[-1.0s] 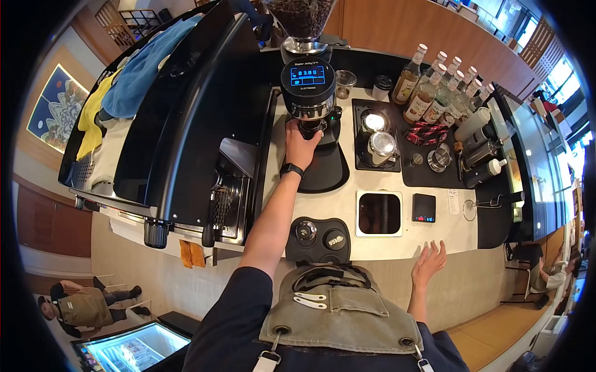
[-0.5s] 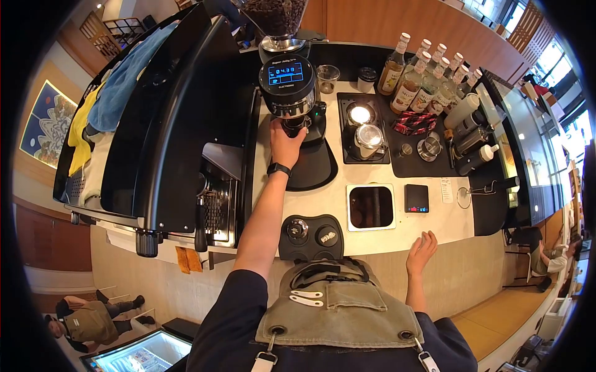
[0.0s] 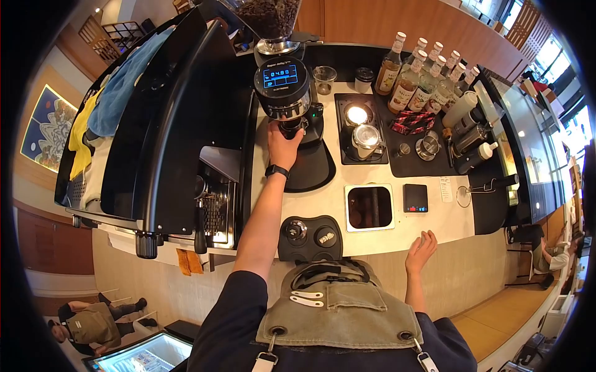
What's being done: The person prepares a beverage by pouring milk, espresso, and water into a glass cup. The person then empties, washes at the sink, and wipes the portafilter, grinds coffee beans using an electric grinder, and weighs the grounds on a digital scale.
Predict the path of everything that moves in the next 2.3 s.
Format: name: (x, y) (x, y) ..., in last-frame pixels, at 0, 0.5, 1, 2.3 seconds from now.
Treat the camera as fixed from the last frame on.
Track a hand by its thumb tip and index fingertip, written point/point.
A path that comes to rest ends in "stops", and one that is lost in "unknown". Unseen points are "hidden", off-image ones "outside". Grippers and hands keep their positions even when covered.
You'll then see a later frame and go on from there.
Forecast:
small metal dosing cup: (290, 128) (290, 128) (293, 134) (427, 197)
left hand: (302, 130)/(282, 120) (302, 130)/(282, 120) (303, 141)/(283, 129) (387, 244)/(384, 229)
right hand: (420, 240)/(425, 233) (420, 239)/(425, 233) (421, 239)/(426, 234) (419, 202)/(438, 189)

